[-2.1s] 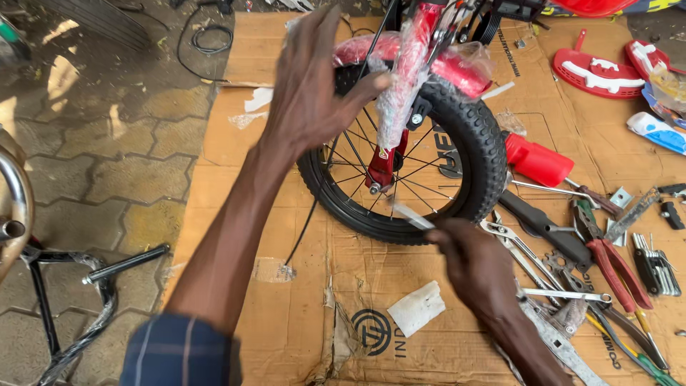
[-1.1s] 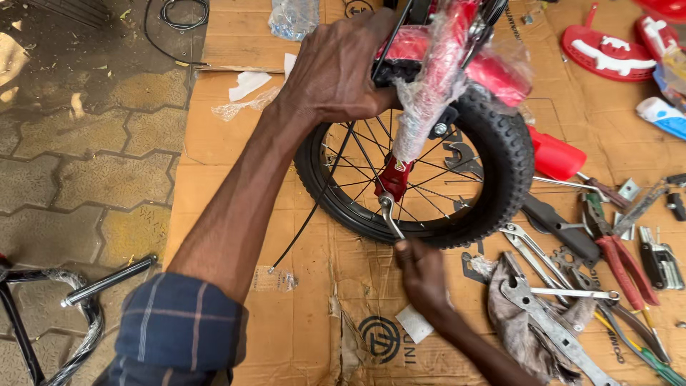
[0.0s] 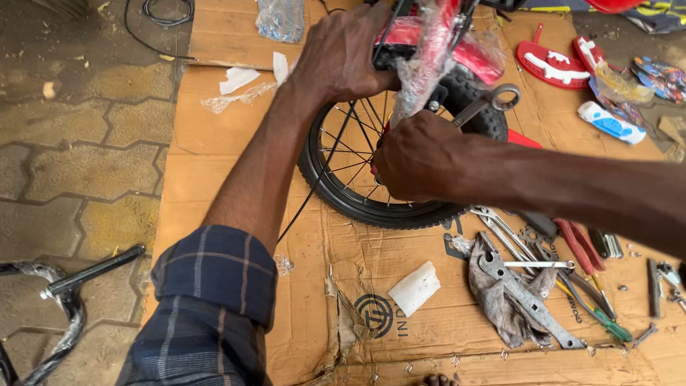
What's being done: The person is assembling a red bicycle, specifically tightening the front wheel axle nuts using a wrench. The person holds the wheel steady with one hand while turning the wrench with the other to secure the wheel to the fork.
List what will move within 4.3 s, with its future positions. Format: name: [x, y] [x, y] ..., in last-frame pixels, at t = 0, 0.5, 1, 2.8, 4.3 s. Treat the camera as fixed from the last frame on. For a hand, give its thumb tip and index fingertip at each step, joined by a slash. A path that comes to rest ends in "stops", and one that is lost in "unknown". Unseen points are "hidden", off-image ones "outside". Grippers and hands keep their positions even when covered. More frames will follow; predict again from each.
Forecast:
red children's bicycle with basket: [423, 70] [424, 80] [425, 91] [400, 67] [417, 64]
large offset ring wrench: [463, 116] [466, 104] [413, 208] [423, 290] [423, 290]
small ring wrench: [538, 264] [538, 264] [538, 264] hidden [405, 166]
right hand: [389, 165]/[410, 165] [417, 156]/[439, 164] [406, 195]/[427, 215] [547, 277]/[552, 269] [406, 152]/[395, 158]

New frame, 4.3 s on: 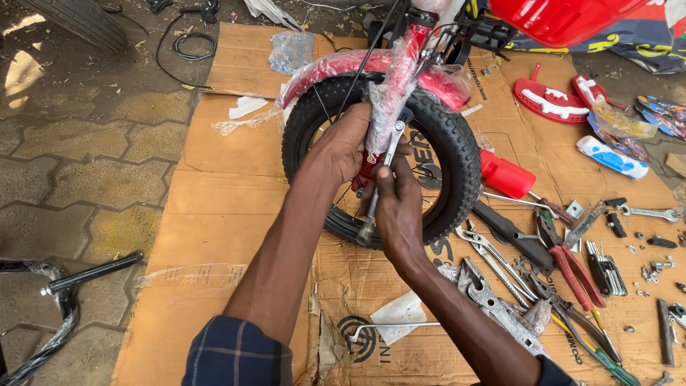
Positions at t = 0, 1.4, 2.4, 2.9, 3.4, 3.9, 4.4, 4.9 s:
small ring wrench: [382, 180] [427, 145] [432, 138] [410, 156] [439, 132] [434, 128] [419, 128] [412, 133]
left hand: [384, 102]/[400, 123] [399, 98]/[410, 114] [396, 102]/[414, 120] [396, 98]/[417, 119] [396, 96]/[415, 116] [395, 95]/[412, 116] [396, 95]/[405, 114] [398, 96]/[404, 114]
right hand: [383, 167]/[373, 173] [429, 149]/[427, 142] [435, 143]/[433, 138] [410, 157]/[401, 153] [456, 132]/[443, 129] [449, 129]/[443, 131] [439, 135]/[435, 142] [417, 134]/[415, 138]

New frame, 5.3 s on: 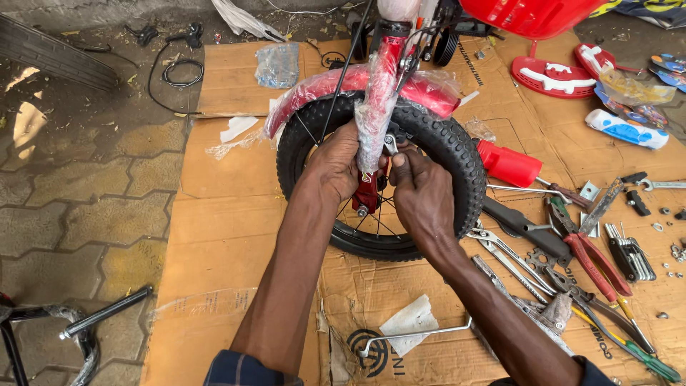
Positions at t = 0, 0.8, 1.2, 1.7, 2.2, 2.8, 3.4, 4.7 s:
red children's bicycle with basket: [378, 99] [384, 92] [355, 89] [341, 99] [350, 101] [340, 106] stops
small ring wrench: [394, 151] [490, 151] [348, 261] [411, 172] [398, 181] [408, 255] [341, 224] [399, 121]
left hand: [377, 111]/[386, 125] [367, 147]/[368, 136] [285, 101]/[314, 101] [343, 180]/[270, 151] [364, 175]/[333, 158] [339, 156]/[345, 158] [330, 153]/[339, 160] [325, 152]/[341, 150]
right hand: [397, 157]/[393, 164] [502, 146]/[494, 182] [349, 275]/[342, 267] [392, 133]/[389, 137] [378, 160]/[378, 162] [396, 232]/[384, 233] [356, 178]/[341, 190] [370, 144]/[391, 126]

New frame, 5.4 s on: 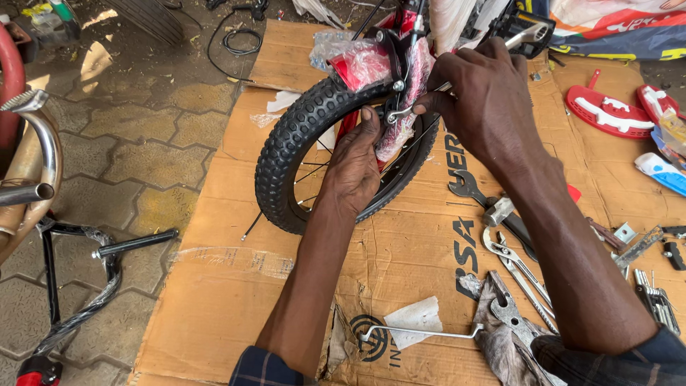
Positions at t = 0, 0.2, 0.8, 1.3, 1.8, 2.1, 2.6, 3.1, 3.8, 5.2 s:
red children's bicycle with basket: [392, 77] [393, 78] [393, 71] [391, 73] [392, 77] [399, 75] [396, 76] [397, 78] [401, 77] [402, 63]
small ring wrench: [434, 94] [408, 120] [429, 178] [428, 205] [428, 199] [429, 135] [413, 123] [405, 169] [412, 124] [421, 234]
left hand: [368, 111]/[386, 109] [370, 111]/[386, 109] [385, 123]/[386, 125] [379, 117]/[383, 131] [383, 121]/[387, 136] [366, 112]/[381, 111] [372, 109]/[389, 106] [369, 111]/[385, 113] [384, 103]/[385, 99] [347, 86]/[312, 87]
right hand: [415, 109]/[438, 88] [416, 128]/[433, 137] [431, 154]/[424, 175] [428, 181]/[422, 201] [423, 183]/[418, 199] [433, 148]/[428, 161] [417, 126]/[431, 139] [404, 153]/[394, 167] [422, 122]/[441, 142] [418, 178]/[423, 173]

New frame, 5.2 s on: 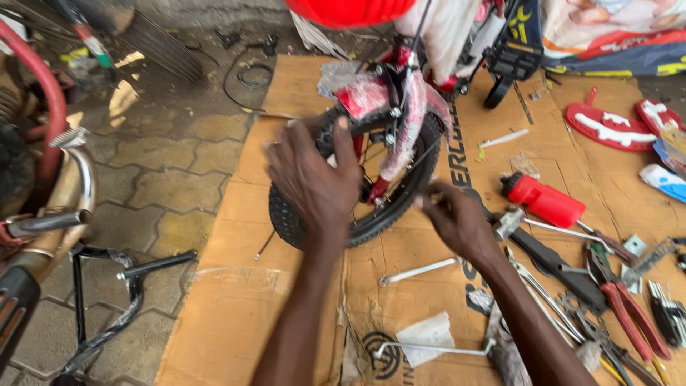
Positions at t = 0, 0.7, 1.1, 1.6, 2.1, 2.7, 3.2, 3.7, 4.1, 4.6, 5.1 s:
red children's bicycle with basket: [391, 102] [393, 110] [392, 112] [415, 123] [398, 114] [386, 109] [397, 120] [402, 117] [400, 116] [380, 73] [390, 66]
yellow-shaft screwdriver with green handle: [657, 370] [657, 370] [657, 370] [657, 370] [659, 313] [660, 246] [621, 258] [566, 237] [525, 244] [463, 259] [463, 259]
red-handled pliers: [620, 300] [620, 300] [620, 300] [620, 300] [629, 314] [553, 295] stops
left hand: [346, 121]/[316, 123] [373, 172]/[333, 173] [373, 172]/[332, 167] [397, 176]/[379, 165] [396, 153]/[399, 156] [378, 152]/[385, 164] [396, 162]/[399, 166] [400, 157]/[400, 160] [400, 159]/[402, 166] [360, 118]/[323, 107] [390, 118]/[351, 122]
right hand: [417, 199]/[422, 194] [394, 157]/[411, 122] [393, 158]/[410, 124] [529, 280]/[536, 263] [604, 252]/[605, 243] [654, 219]/[653, 235] [639, 292]/[604, 285] [546, 296]/[541, 276] [537, 304]/[526, 296] [553, 261]/[559, 259] outside

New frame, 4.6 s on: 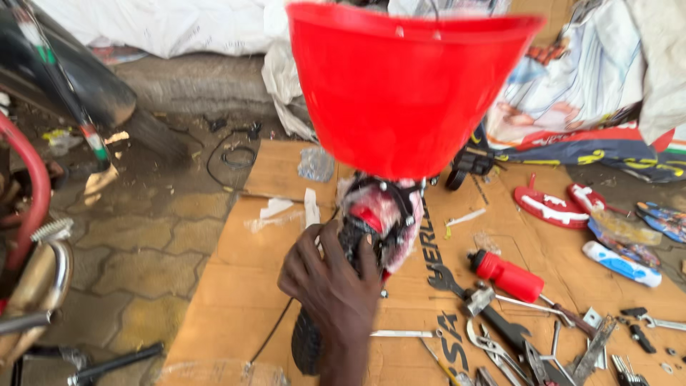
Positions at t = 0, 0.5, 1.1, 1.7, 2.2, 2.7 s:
red children's bicycle with basket: [381, 204] [382, 185] [388, 179] [397, 173] [395, 192] [392, 182]
left hand: [363, 238]/[331, 229] [384, 228]/[347, 227] [394, 264]/[379, 259] [404, 241]/[389, 239] [402, 241]/[388, 231] [400, 235]/[384, 228]
right hand: [532, 349]/[537, 346] outside [573, 26]/[531, 9] [567, 33]/[538, 20] outside/[641, 21] [583, 97]/[530, 72]

